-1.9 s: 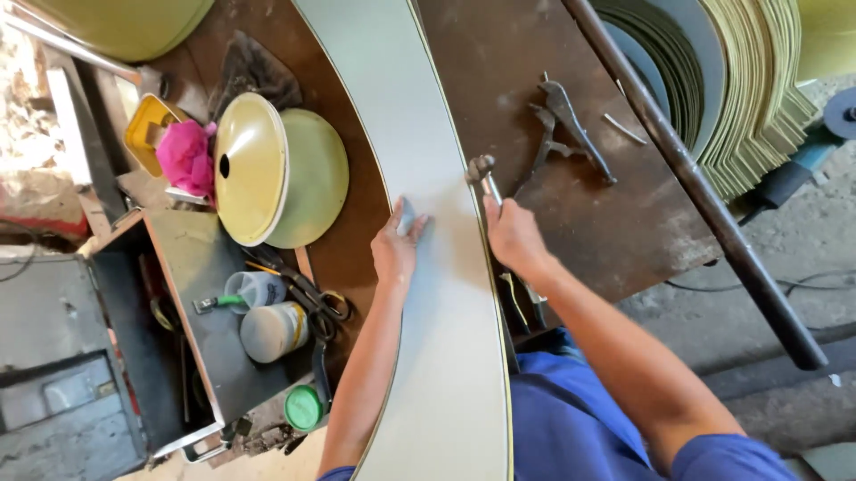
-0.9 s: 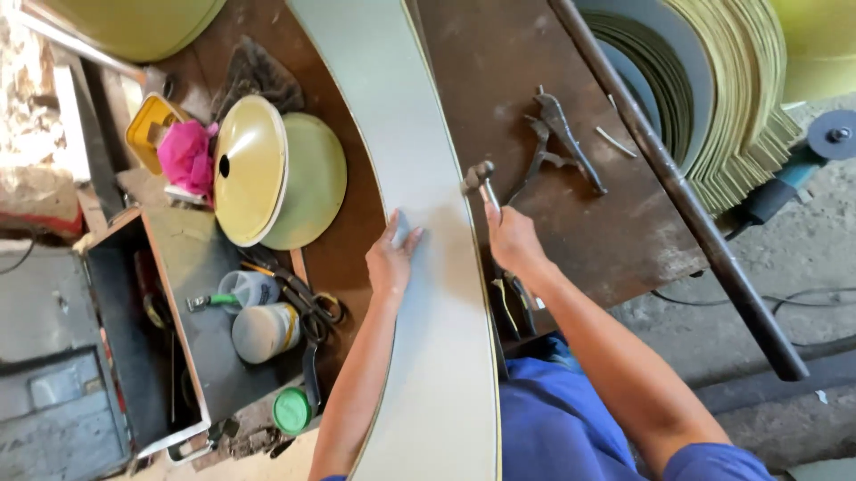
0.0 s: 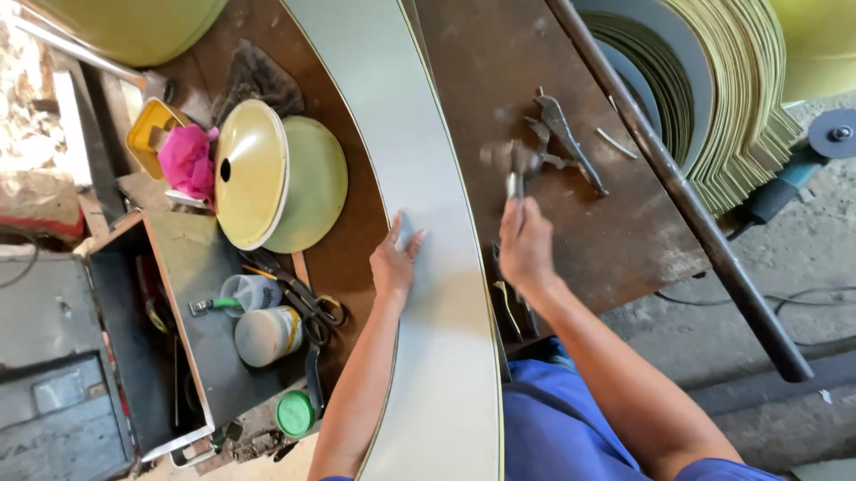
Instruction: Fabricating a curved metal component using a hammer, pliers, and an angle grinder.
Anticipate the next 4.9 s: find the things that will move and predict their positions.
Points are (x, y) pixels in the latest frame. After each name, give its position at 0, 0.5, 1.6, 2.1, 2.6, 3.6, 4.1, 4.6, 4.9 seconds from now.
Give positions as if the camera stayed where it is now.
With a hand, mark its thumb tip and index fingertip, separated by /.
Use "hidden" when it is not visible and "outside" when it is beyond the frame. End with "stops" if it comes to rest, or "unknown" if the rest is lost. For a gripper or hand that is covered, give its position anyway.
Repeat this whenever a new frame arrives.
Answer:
curved gray sheet metal strip: (435, 227) (432, 235) (433, 239) (433, 240) (433, 241) (433, 238) (439, 239) (436, 244) (435, 250)
ball-peen hammer with steel handle: (515, 190) (482, 211) (479, 211) (491, 207) (490, 209) (491, 212) (503, 206) (495, 209) (501, 200)
left hand: (421, 235)/(396, 215) (411, 230)/(388, 206) (403, 236)/(383, 219) (394, 229)/(397, 215) (410, 245)/(387, 225) (411, 238)/(394, 219) (422, 234)/(401, 214) (411, 244)/(389, 225) (417, 256)/(399, 240)
right hand: (506, 203)/(503, 226) (480, 222)/(491, 242) (477, 222)/(491, 240) (495, 210)/(502, 229) (486, 220)/(497, 239) (490, 225)/(502, 244) (507, 209)/(508, 225) (490, 219)/(501, 240) (493, 210)/(500, 235)

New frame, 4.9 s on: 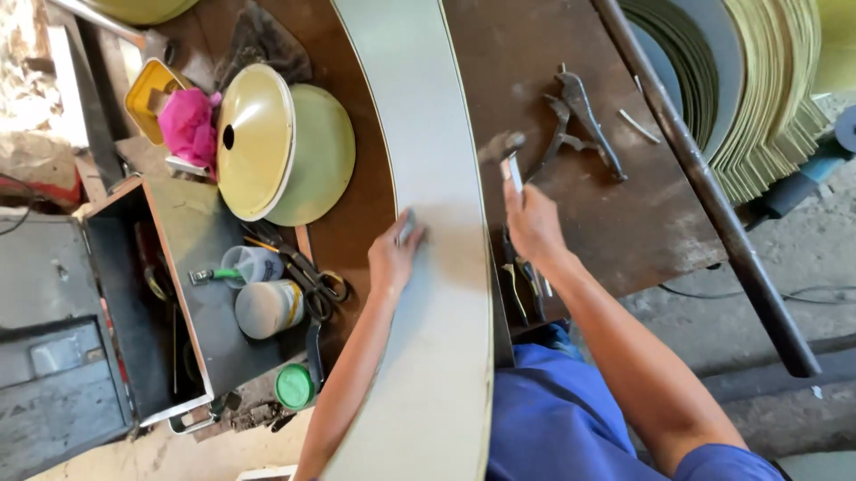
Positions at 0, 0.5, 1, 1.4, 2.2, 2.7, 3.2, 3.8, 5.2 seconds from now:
ball-peen hammer with steel handle: (514, 178) (534, 168) (512, 174) (527, 168) (529, 166) (508, 190) (533, 168) (511, 195) (542, 215)
yellow and black pliers: (519, 278) (519, 278) (519, 278) (519, 278) (519, 278) (519, 278) (519, 278) (519, 278) (511, 253)
left hand: (422, 232)/(404, 215) (416, 205)/(399, 186) (426, 230)/(406, 209) (417, 211)/(399, 190) (424, 217)/(401, 199) (419, 216)/(398, 198) (431, 219)/(408, 197) (426, 217)/(401, 196) (435, 226)/(399, 201)
right hand: (504, 188)/(509, 215) (517, 184)/(512, 210) (506, 185)/(510, 216) (514, 181)/(515, 211) (525, 179)/(519, 205) (500, 196)/(508, 217) (529, 180)/(524, 206) (505, 200)/(514, 223) (504, 262)/(533, 247)

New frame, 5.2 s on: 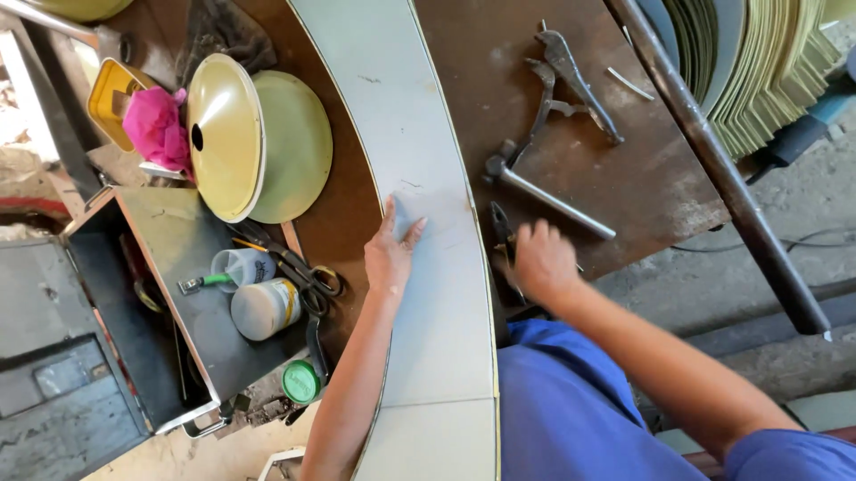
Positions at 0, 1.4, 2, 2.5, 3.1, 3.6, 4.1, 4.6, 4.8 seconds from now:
ball-peen hammer with steel handle: (542, 195) (542, 195) (542, 195) (542, 195) (542, 195) (536, 204) (523, 200) (526, 199) (507, 206)
yellow and black pliers: (506, 244) (524, 222) (513, 228) (500, 232) (523, 235) (536, 266) (540, 273) (535, 274) (535, 282)
left hand: (426, 221)/(388, 198) (425, 223)/(388, 197) (428, 225)/(390, 199) (435, 228)/(396, 204) (534, 256)/(549, 216) (519, 266)/(535, 250) (522, 269)/(537, 253) (521, 270)/(533, 254) (519, 271)/(528, 258)
right hand: (502, 252)/(531, 233) (546, 249)/(546, 245) (529, 261)/(539, 255) (517, 269)/(523, 264) (515, 280)/(518, 282) (518, 217)/(544, 197) (535, 186)/(523, 222) (523, 195)/(518, 224) (507, 196)/(513, 218)

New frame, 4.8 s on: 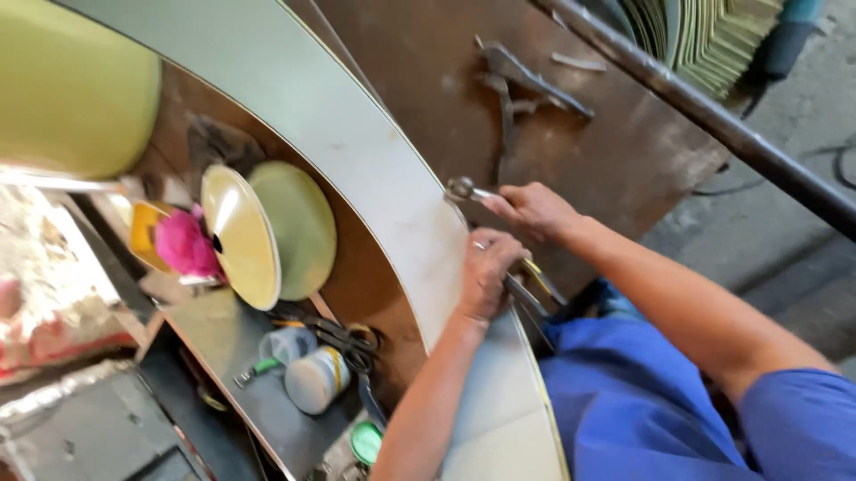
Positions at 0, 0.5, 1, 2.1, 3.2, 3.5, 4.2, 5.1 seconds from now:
ball-peen hammer with steel handle: (495, 203) (527, 177) (527, 200) stops
yellow and black pliers: (522, 273) (518, 260) (521, 253) (518, 262) (518, 276) (519, 263) (515, 265) (520, 293)
left hand: (521, 263)/(522, 248) (513, 262)/(527, 241) (515, 258)/(525, 233) (514, 259)/(523, 241) (511, 270)/(525, 251) (509, 271)/(527, 239) (504, 256)/(513, 244) (526, 262)/(527, 267)
right hand: (490, 194)/(507, 212) (516, 184)/(535, 180) (522, 284)/(540, 259) (527, 284)/(525, 268) (518, 296)/(522, 279) (529, 288)/(518, 279) (522, 285)/(526, 270) (529, 322)/(528, 299)

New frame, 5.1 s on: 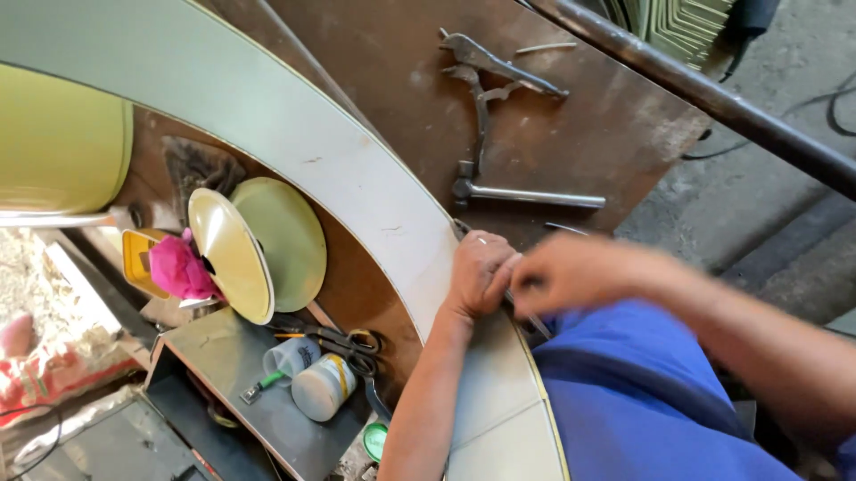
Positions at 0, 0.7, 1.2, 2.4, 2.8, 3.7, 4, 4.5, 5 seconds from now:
ball-peen hammer with steel handle: (522, 195) (511, 189) (490, 206) (508, 209) (508, 209) (501, 198) (481, 204) (473, 204) (492, 214)
yellow and black pliers: (512, 291) (522, 285) (525, 287) (511, 278) (534, 164) stops
left hand: (516, 258)/(520, 263) (518, 263)/(520, 263) (518, 266)/(519, 265) (509, 261)/(510, 257) (489, 261)/(444, 227) (485, 258)/(446, 221) (483, 255)/(445, 219) (483, 259)/(443, 223) (431, 238)/(369, 238)
right hand: (526, 318)/(523, 295) (513, 185)/(520, 222) (487, 211)/(496, 223) (513, 246)/(516, 237) (556, 177)/(570, 187) (525, 202)/(526, 246) (509, 211)/(512, 244) (485, 214)/(495, 229) (477, 266)/(509, 256)

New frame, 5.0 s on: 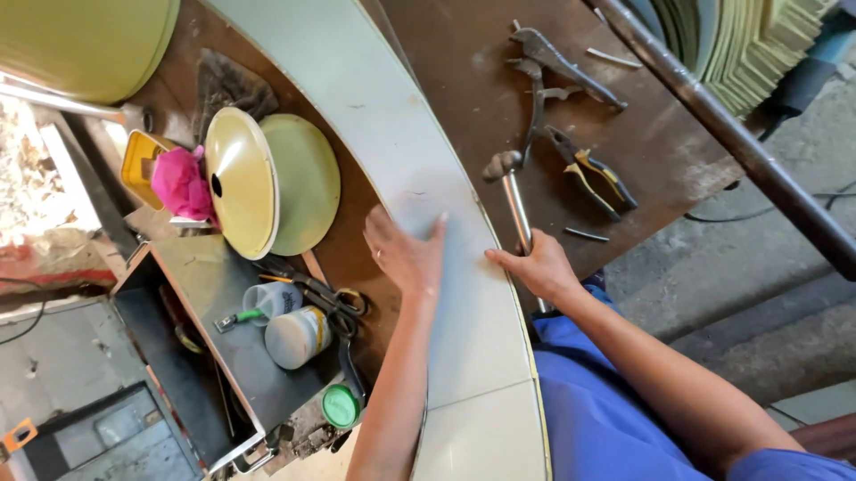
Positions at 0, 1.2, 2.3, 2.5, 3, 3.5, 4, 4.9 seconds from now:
curved gray sheet metal strip: (441, 235) (428, 234) (428, 230) (428, 230) (423, 242) (432, 234) stops
ball-peen hammer with steel handle: (516, 210) (505, 218) (491, 210) (492, 209) (490, 213) (508, 216) (506, 207) (524, 190)
left hand: (451, 218)/(390, 203) (424, 220)/(387, 236) (425, 220)/(379, 235) (423, 220)/(379, 235) (412, 234)/(396, 251) (455, 233)/(409, 204) (498, 253)/(455, 203) (499, 257)/(457, 198)
right hand: (488, 257)/(520, 255) (501, 235)/(520, 250) (488, 224)/(515, 230) (488, 222)/(512, 234) (492, 232)/(517, 235) (479, 240)/(507, 241) (509, 210)/(511, 238) (519, 194)/(517, 216)

